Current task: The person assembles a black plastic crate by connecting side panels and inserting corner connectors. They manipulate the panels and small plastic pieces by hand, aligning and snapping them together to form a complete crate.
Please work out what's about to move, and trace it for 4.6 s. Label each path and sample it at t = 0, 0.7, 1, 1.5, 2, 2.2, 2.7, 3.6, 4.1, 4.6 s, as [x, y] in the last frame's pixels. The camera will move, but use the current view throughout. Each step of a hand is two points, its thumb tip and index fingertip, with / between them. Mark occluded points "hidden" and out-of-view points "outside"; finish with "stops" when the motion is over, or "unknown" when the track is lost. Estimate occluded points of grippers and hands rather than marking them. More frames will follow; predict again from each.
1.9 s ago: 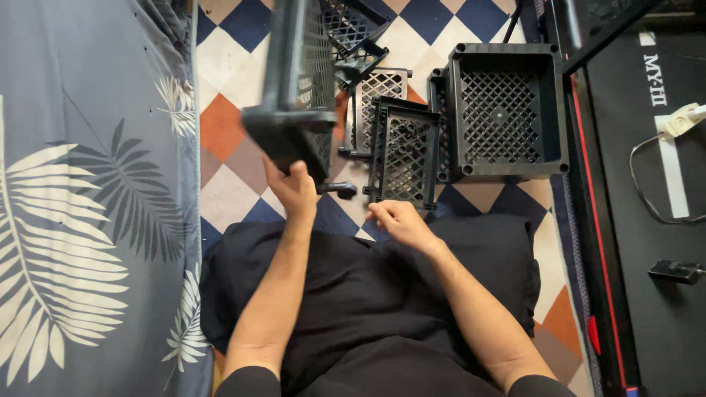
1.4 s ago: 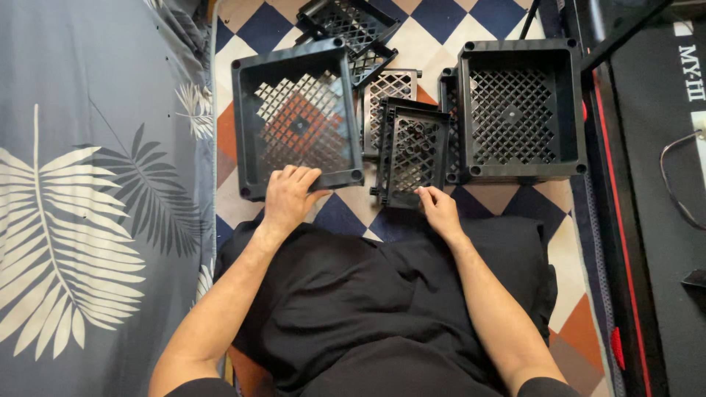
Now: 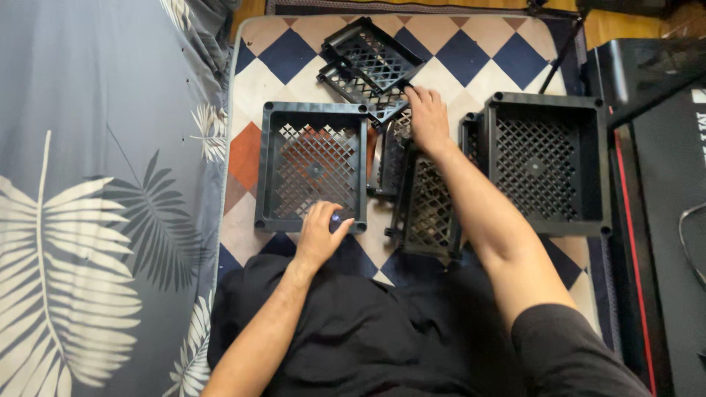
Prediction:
black lattice side panel: [373, 55] [403, 70] [444, 85] [522, 118] [536, 122] [540, 115] [522, 110] [523, 115] [521, 117] [515, 121]
black lattice side panel: [360, 88] [384, 80] [418, 91] [491, 113] [497, 121] [496, 117] [484, 115] [489, 114] [482, 114] [478, 116]
black lattice side panel: [430, 204] [430, 204] [433, 204] [419, 164] [412, 159] [412, 162] [414, 163] [437, 156] [421, 158] [421, 158]
small black plastic connector clips: hidden hidden hidden hidden [426, 131] hidden hidden [422, 143] [433, 263] [422, 251]
left hand: [351, 222]/[340, 209] [414, 234]/[383, 218] [414, 230]/[400, 220] [398, 189]/[389, 191] [428, 151]/[410, 122] [437, 152]/[425, 117] [431, 146]/[419, 132] [428, 149]/[428, 139] [430, 268]/[436, 258] [426, 162]/[429, 154]
right hand: [417, 117]/[405, 90] [416, 114]/[413, 110] [442, 150]/[445, 142] [490, 186]/[495, 176] [497, 195]/[504, 187] [497, 196]/[504, 187] [490, 195]/[496, 185] [496, 193]/[501, 182] [490, 193]/[495, 184] [488, 197]/[492, 187]

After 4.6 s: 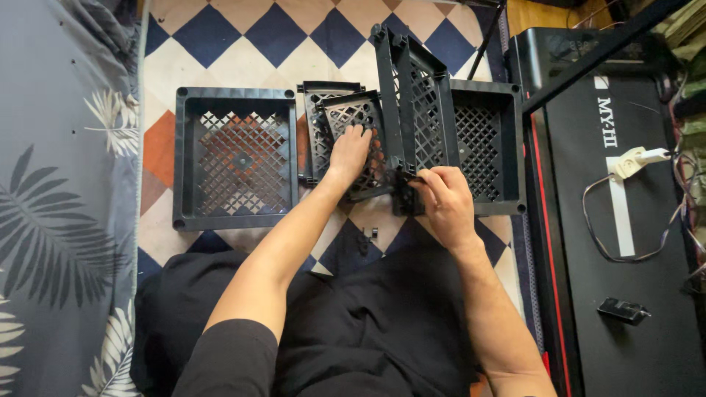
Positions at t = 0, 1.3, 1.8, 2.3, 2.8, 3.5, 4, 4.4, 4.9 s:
black lattice side panel: [426, 110] [379, 136] [391, 129] [310, 157] [295, 160] [265, 74] [210, 66] [224, 70] [216, 78]
black lattice side panel: [398, 101] [353, 140] [338, 152] stops
left hand: [364, 145]/[366, 137] [323, 214]/[320, 208] [318, 210]/[320, 199] [300, 205]/[303, 189] [289, 201]/[291, 191] [164, 139]/[159, 131] [193, 169]/[170, 141] [199, 173]/[176, 148] [179, 125]/[151, 114]
right hand: [415, 185]/[419, 175] [361, 202]/[363, 197] [372, 195]/[377, 187] [340, 245]/[327, 230] [337, 236]/[323, 227] [310, 86]/[310, 67] [242, 45]/[230, 29] [254, 55]/[246, 46] [247, 58]/[236, 46]

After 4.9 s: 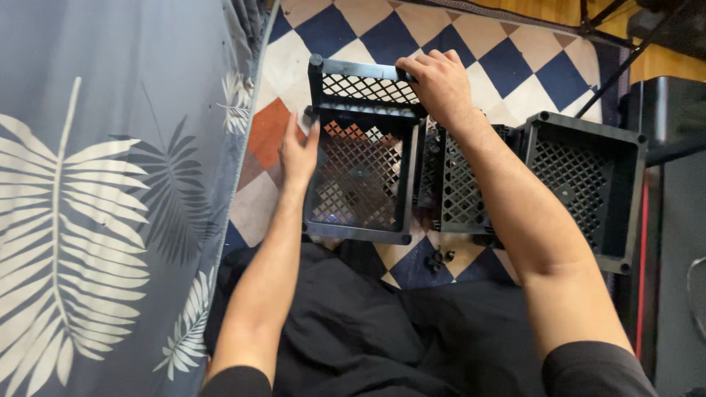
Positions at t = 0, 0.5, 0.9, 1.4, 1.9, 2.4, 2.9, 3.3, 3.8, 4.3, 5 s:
black lattice side panel: [367, 88] [381, 91] [391, 91] stops
black lattice side panel: [463, 185] [463, 185] [463, 185] [463, 163] [471, 153] [512, 113] [632, 155] [621, 238] [642, 229] stops
black lattice side panel: hidden hidden hidden hidden hidden [498, 88] [601, 103] [578, 42] stops
black lattice side panel: [431, 163] [431, 163] [431, 163] [442, 139] [451, 116] [460, 95] [517, 115] [526, 111] [526, 111] [526, 111] [533, 111]
left hand: [318, 123]/[295, 108] [322, 101]/[317, 88] [320, 101]/[316, 89] [321, 99]/[319, 88] [320, 101]/[319, 89] [318, 101]/[315, 93] [316, 101]/[314, 94] [322, 103]/[320, 97] [319, 113]/[314, 102] [311, 140]/[306, 138] [319, 145]/[314, 141]
right hand: [407, 78]/[402, 65] [424, 116]/[436, 87] [461, 249]/[445, 262] [446, 198]/[433, 201] [455, 188]/[449, 187] [492, 165]/[509, 159] [593, 210]/[595, 206] [602, 272]/[595, 265] [629, 266]/[665, 267] [501, 116]/[499, 122] [538, 103]/[518, 108]

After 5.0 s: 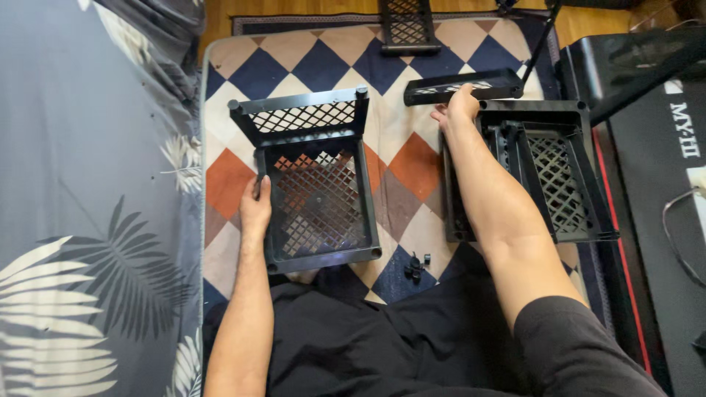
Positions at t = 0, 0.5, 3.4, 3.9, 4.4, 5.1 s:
black lattice base tray with casters: [318, 203] [319, 200] [330, 219] [321, 221] [323, 192] [329, 195]
black lattice side panel: [407, 24] [407, 24] hidden hidden [606, 139] [587, 183]
black lattice side panel: [463, 88] [573, 137] hidden hidden [556, 193] [556, 193]
left hand: [267, 179]/[264, 176] [274, 178]/[270, 175] [275, 181]/[275, 181] [268, 189]/[263, 182] [287, 202]/[268, 187] [446, 198]/[426, 186]
right hand: [467, 78]/[452, 87] [619, 131]/[606, 133] unknown

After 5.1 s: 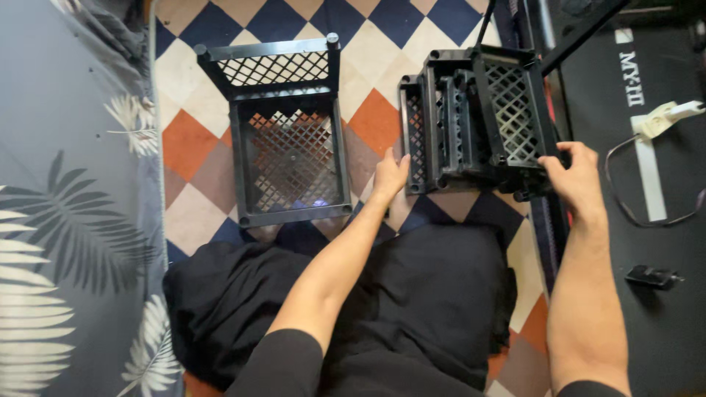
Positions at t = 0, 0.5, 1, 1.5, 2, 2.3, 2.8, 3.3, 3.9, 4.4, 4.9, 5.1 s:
black lattice base tray with casters: [291, 159] [291, 159] [293, 153] [280, 149] [225, 190] stops
black lattice side panel: [513, 112] [493, 110] [494, 113] [395, 129] [318, 191] [302, 232] [318, 267] [247, 212] [246, 213] [268, 202] [280, 198] [280, 193]
left hand: [411, 156]/[393, 146] [402, 167]/[392, 159] [247, 162]/[227, 152] [236, 171]/[231, 171] [265, 211]/[279, 206] [271, 221]/[282, 220] [220, 243]/[235, 234] outside outside [231, 215]/[213, 196] [225, 215]/[210, 199] [226, 211]/[209, 196]
right hand: [545, 159]/[563, 148] [535, 159]/[543, 148] [559, 145]/[557, 138] [467, 151]/[468, 146] [396, 201]/[395, 196] [356, 265]/[347, 248] [363, 251]/[338, 233] [288, 211]/[258, 183] [286, 214]/[257, 184] [287, 212]/[257, 185] [358, 165]/[350, 143] [347, 210]/[347, 181]

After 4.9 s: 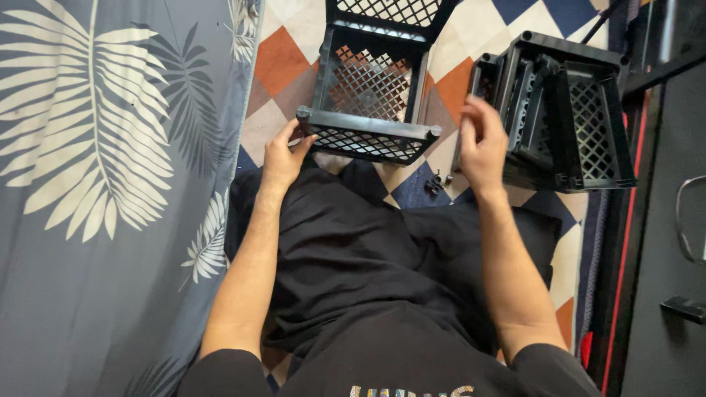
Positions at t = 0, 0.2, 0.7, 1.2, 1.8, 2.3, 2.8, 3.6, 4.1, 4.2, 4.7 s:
black lattice base tray with casters: [371, 86] [371, 86] [381, 89] [379, 90] [383, 89] [385, 90] [385, 91] [383, 92] [368, 89] stops
black lattice side panel: [366, 138] [365, 135] [369, 137] [377, 137] [378, 140] [375, 142] [376, 145] [398, 144] [391, 140] [388, 138] [390, 133]
left hand: [314, 138]/[305, 119] [315, 135]/[304, 117] [303, 128]/[310, 133] [313, 139]/[318, 132] [327, 153]/[327, 129] [326, 153]/[325, 135] [326, 155]/[326, 139] [331, 117]/[330, 129] [339, 110]/[341, 128] [337, 108]/[341, 129] [341, 108]/[338, 124]
right hand: [459, 121]/[462, 97] [417, 170]/[424, 145] [413, 170]/[419, 156] [418, 170]/[422, 154] [426, 164]/[427, 149] [423, 167]/[425, 155] [421, 173]/[428, 146] [344, 155]/[351, 110] [328, 147]/[347, 133] stops

